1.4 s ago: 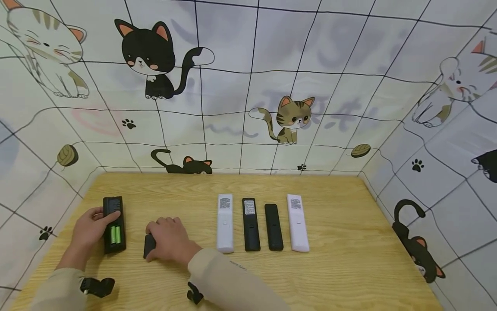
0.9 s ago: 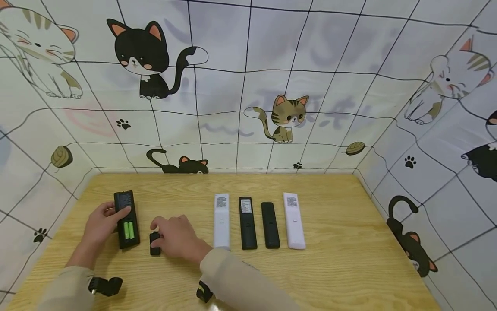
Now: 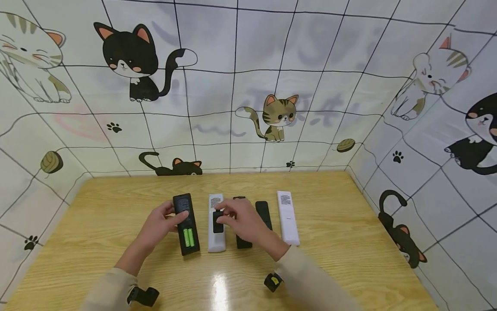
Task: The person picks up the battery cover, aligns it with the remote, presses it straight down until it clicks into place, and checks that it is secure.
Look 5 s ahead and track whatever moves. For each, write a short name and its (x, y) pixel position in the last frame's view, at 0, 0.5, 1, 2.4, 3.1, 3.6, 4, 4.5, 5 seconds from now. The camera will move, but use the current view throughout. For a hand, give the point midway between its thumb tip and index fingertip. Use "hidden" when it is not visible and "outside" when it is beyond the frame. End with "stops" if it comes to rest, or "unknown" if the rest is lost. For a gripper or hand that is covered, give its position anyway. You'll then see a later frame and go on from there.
large black remote control: (186, 224) (217, 233) (229, 236) stops
black battery cover: (218, 222) (235, 227) (237, 235) (230, 247) stops
left hand: (189, 208) (220, 217) (233, 221) stops
right hand: (218, 215) (236, 221) (239, 234) (232, 244) (234, 243) (237, 238) (238, 235) (238, 239) (239, 240)

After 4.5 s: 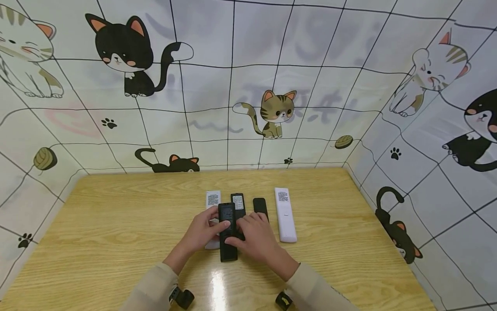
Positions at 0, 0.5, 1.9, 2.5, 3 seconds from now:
large black remote control: (228, 232) (227, 232) (194, 219) (186, 226) (186, 227)
left hand: (232, 217) (232, 218) (196, 200) (188, 207) (188, 211)
right hand: (236, 236) (236, 237) (250, 218) (257, 221) (258, 225)

